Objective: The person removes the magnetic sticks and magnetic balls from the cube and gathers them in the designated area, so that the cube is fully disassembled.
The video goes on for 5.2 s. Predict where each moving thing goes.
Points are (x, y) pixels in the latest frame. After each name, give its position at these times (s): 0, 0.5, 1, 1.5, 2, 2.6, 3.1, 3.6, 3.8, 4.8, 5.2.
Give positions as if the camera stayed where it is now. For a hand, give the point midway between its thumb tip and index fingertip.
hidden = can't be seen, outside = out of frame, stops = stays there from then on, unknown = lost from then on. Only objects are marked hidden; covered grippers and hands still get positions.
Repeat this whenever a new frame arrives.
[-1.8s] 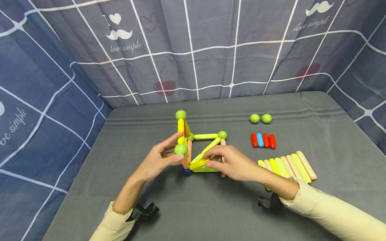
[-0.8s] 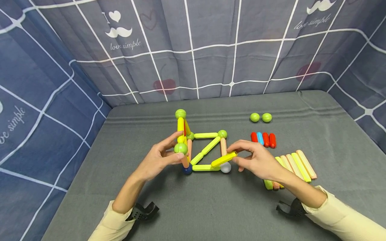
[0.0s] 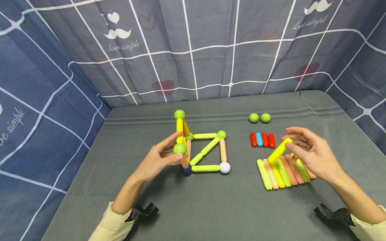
magnetic stick-and-ball cube frame: (198, 149) (199, 149) (199, 149) (199, 148) (199, 148) (199, 148) (199, 148) (200, 149) (200, 149) (203, 156) (203, 157)
long yellow magnetic stick: (280, 150) (308, 155) (312, 164) (311, 164) (315, 166) (314, 166) (308, 163) stops
green magnetic ball: (180, 150) (180, 150) (180, 149) (180, 150) (180, 150) (181, 150) (181, 150) (183, 152) (183, 152) (196, 166) (205, 161)
long peach magnetic stick: (185, 163) (185, 163) (185, 163) (185, 163) (185, 163) (185, 163) (185, 163) (187, 164) (187, 165) (198, 178) (201, 174)
long yellow magnetic stick: (180, 131) (180, 131) (180, 131) (180, 131) (180, 131) (180, 131) (180, 131) (182, 132) (182, 132) (185, 148) (190, 145)
short red magnetic stick: (184, 133) (184, 133) (184, 133) (184, 133) (184, 133) (184, 133) (184, 133) hidden hidden (180, 148) (182, 147)
left hand: (180, 144) (180, 144) (181, 144) (181, 144) (181, 144) (181, 144) (182, 144) (184, 146) (184, 146) (183, 147) (174, 134)
right hand: (285, 139) (308, 140) (303, 149) (301, 150) (300, 155) (303, 155) (292, 152) (227, 167) (225, 169) (232, 168) (232, 168)

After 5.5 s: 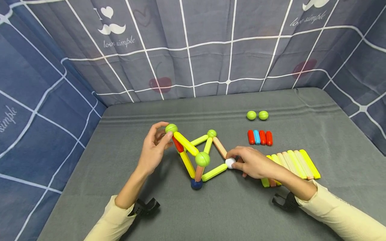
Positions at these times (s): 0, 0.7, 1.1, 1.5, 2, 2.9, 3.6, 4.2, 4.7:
green magnetic ball: (203, 159) (216, 144) (214, 139) (211, 139) (219, 149) (221, 156) (234, 147) (262, 116) (277, 111)
long peach magnetic stick: (199, 173) (215, 163) (216, 159) (215, 159) (218, 166) (222, 163) stops
long yellow magnetic stick: (186, 143) (193, 144) (193, 143) (193, 145) (195, 150) (196, 155) (196, 159) stops
long yellow magnetic stick: (188, 165) (200, 168) (203, 168) (204, 169) (204, 170) (206, 173) stops
short red magnetic stick: (179, 145) (183, 155) (185, 157) (186, 159) (186, 160) (187, 165) stops
left hand: (168, 130) (173, 145) (174, 151) (175, 154) (175, 153) (176, 158) stops
right hand: (229, 166) (220, 143) (215, 138) (208, 132) (214, 151) (213, 158) (228, 149) (259, 115) (275, 108)

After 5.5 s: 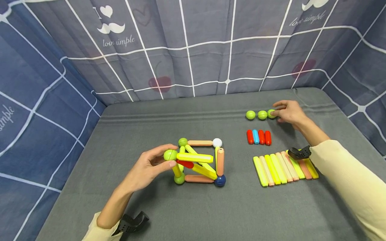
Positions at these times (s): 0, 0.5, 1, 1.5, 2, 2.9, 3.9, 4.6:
long peach magnetic stick: (220, 161) (220, 161) (220, 161) (220, 164) (221, 164) (280, 153) (317, 161) (316, 163)
right hand: (272, 109) (263, 119) (223, 165) (217, 170) (218, 171) (276, 148) (309, 154) (314, 147)

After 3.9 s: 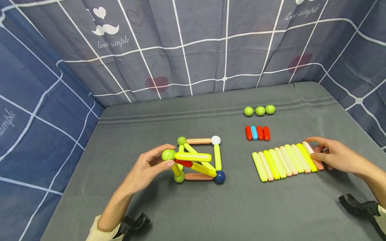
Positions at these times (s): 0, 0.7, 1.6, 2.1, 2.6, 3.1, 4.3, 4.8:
long yellow magnetic stick: (193, 157) (193, 157) (193, 157) (193, 158) (201, 159) (249, 143) (318, 155) (316, 154)
right hand: (307, 148) (312, 141) (209, 159) (202, 163) (212, 162) (260, 139) (312, 141) (314, 138)

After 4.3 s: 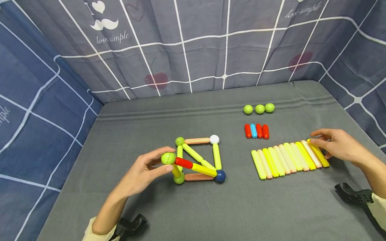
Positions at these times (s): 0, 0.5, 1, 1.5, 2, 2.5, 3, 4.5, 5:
long yellow magnetic stick: (204, 171) (204, 171) (204, 171) (200, 169) (200, 168) (208, 161) (212, 157) (215, 157) (223, 151)
right hand: (311, 139) (313, 136) (251, 152) (196, 173) (195, 169) (203, 162) (207, 153) (211, 158) (220, 149)

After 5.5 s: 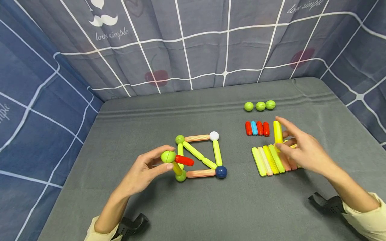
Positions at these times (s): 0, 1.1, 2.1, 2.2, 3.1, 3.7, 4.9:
long yellow magnetic stick: (278, 135) (323, 148) stops
short red magnetic stick: (185, 160) (185, 160) (185, 160) (186, 161) (208, 144) (271, 125) (270, 127)
right hand: (277, 133) (321, 141) (196, 163) (186, 166) (204, 147) (268, 121) (268, 124)

